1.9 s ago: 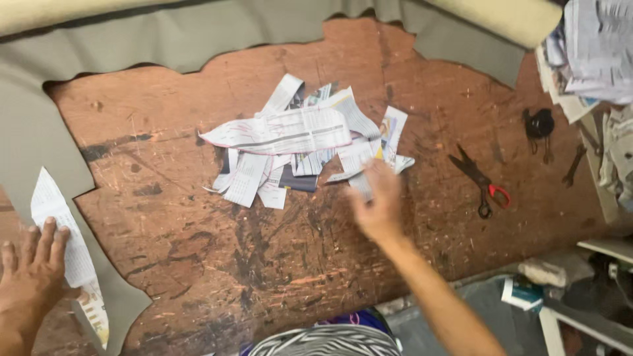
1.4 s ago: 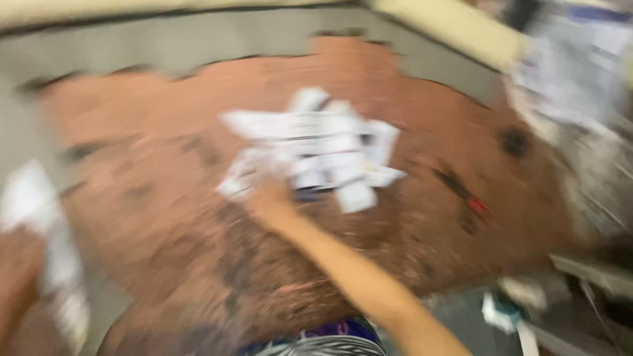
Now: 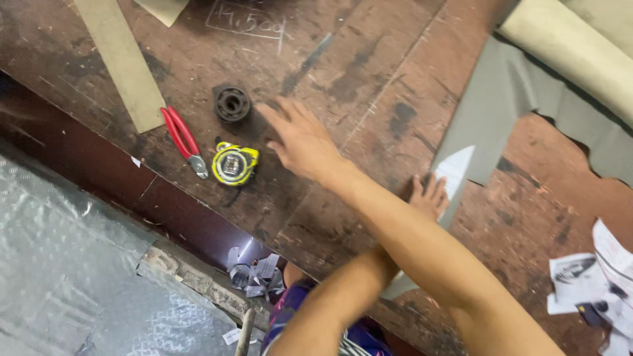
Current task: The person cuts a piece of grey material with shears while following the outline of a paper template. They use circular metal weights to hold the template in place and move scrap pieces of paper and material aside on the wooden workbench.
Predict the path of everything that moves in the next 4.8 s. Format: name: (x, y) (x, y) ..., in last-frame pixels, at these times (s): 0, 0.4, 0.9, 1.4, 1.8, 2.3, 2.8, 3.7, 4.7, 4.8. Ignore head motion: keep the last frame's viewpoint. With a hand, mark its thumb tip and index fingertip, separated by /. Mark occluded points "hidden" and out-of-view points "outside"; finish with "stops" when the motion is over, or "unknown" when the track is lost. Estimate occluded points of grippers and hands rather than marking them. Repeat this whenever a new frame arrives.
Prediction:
round metal bearing with shiny rings: (232, 102) (239, 93) (470, 181) (479, 271) stops
flat dark metal weight: (265, 124) (265, 124) (265, 124) (265, 124) (274, 104) (450, 201) (445, 206) stops
pointed white paper template: (445, 188) (445, 188) (445, 188) (445, 188) (445, 188) (445, 188) (445, 188) (445, 188) (435, 230) (433, 229)
left hand: (438, 225)/(448, 194) (434, 232)/(459, 199) (426, 231)/(444, 201) (418, 225)/(442, 201) (415, 233)/(445, 208) (394, 248)/(435, 198) (393, 253)/(429, 198) (425, 168)/(444, 158) (424, 174)/(426, 164) (424, 172)/(426, 164)
right hand: (273, 145)/(262, 105) (232, 120)/(242, 77) (450, 185)/(467, 178) (309, 146)/(322, 152) (266, 124)/(274, 110) (441, 199)/(459, 197) (439, 217)/(452, 216) (381, 278)/(401, 258) (376, 275)/(396, 253) (376, 274)/(395, 252)

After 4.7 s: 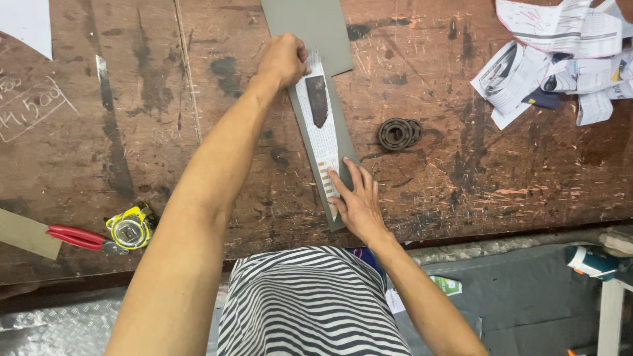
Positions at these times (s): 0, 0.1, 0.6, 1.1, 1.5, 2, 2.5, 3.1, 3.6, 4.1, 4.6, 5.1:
round metal bearing with shiny rings: (396, 134) (396, 134) (396, 134) (396, 134) (396, 134) (396, 134) (396, 134) (396, 134) (396, 134) (394, 133) (422, 122) (418, 119)
left hand: (308, 71)/(301, 59) (307, 69)/(301, 59) (307, 66)/(301, 59) (306, 64)/(300, 55) (319, 132)/(322, 73) (319, 130)/(321, 76) (330, 188)/(328, 157) (334, 192)/(330, 157) (331, 197)/(329, 156) (333, 208)/(329, 153) (324, 211)/(323, 158) (330, 208)/(323, 155)
right hand: (331, 202)/(329, 172) (330, 201)/(328, 171) (329, 200)/(327, 169) (329, 200)/(327, 169) (329, 199)/(327, 169) (329, 199)/(328, 169) (328, 199)/(333, 167) (331, 201)/(332, 169) (331, 203)/(331, 168) (379, 147)/(386, 114) (401, 136)/(418, 104) (470, 133)/(484, 112)

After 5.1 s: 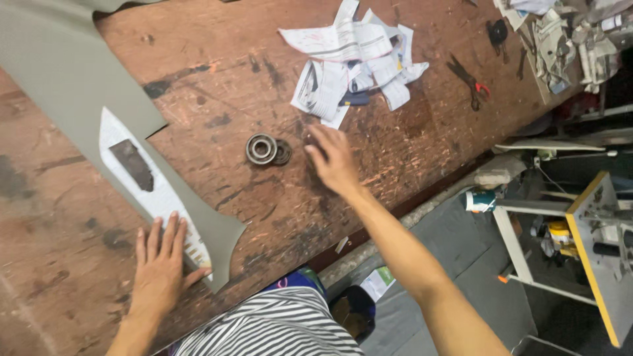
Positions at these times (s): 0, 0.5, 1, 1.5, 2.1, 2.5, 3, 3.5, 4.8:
shears with red and black handles: (469, 81) (460, 93) (460, 95) (448, 149) (312, 264) outside (203, 345) (202, 349) (208, 345)
left hand: (210, 269)/(180, 220) (197, 287)/(172, 231) (196, 277)/(170, 220) (196, 274)/(171, 218) (219, 271)/(192, 221) (219, 269)/(187, 222) (220, 275)/(186, 223) stops
right hand: (313, 148)/(316, 128) (455, 103)/(473, 91) (459, 108)/(466, 93) (447, 140)/(453, 134) (336, 264)/(330, 248) outside outside outside outside

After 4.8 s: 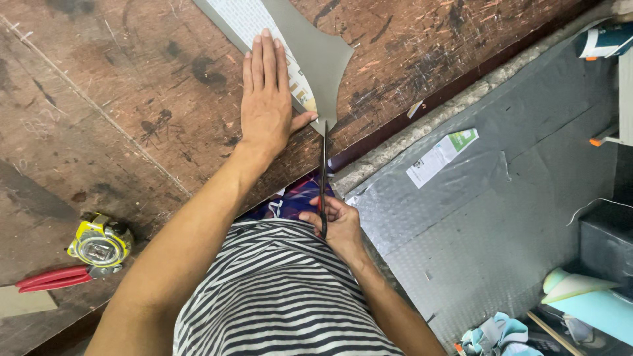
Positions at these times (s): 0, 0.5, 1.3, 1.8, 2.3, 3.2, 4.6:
shears with red and black handles: (323, 183) (328, 178) (332, 168) (335, 163) (341, 161) (339, 139) (319, 108)
left hand: (315, 119)/(272, 44) (315, 118)/(271, 45) (313, 123)/(270, 48) (314, 125)/(271, 52) (313, 126)/(274, 53) (312, 130)/(279, 59) (306, 132)/(276, 61)
right hand: (301, 215)/(309, 205) (307, 211)/(314, 200) (317, 203)/(324, 187) (322, 198)/(330, 183) (330, 194)/(337, 179) (331, 177)/(338, 161) (312, 146)/(319, 132)

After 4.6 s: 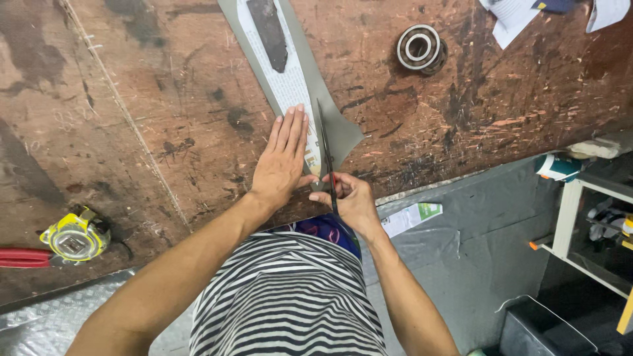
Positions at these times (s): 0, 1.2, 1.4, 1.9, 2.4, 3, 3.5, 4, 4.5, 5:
shears with red and black handles: (328, 163) (331, 148) (328, 138) (328, 132) (326, 118) (324, 103) (321, 87) (318, 80) (322, 86) (321, 102)
right hand: (313, 197)/(322, 185) (317, 180)/(326, 169) (315, 173)/(325, 162) (314, 163)/(324, 153) (312, 153)/(321, 143) (308, 137)/(320, 126) (304, 122)/(316, 114) (303, 115)/(314, 106) (307, 117)/(318, 108) (306, 134)/(319, 123)

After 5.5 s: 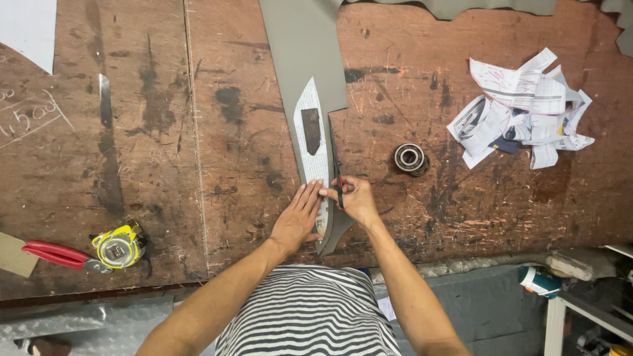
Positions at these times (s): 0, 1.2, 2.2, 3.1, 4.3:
shears with red and black handles: (338, 173) (337, 149) (335, 134) (334, 129) (346, 197)
left hand: (319, 241)/(318, 190) (321, 243)/(321, 190) (322, 245)/(322, 191) (321, 245)/(322, 191) (297, 235)/(307, 213)
right hand: (323, 191)/(332, 186) (323, 173)/(332, 168) (323, 157)/(332, 152) (323, 154)/(334, 149) (329, 230)/(349, 207)

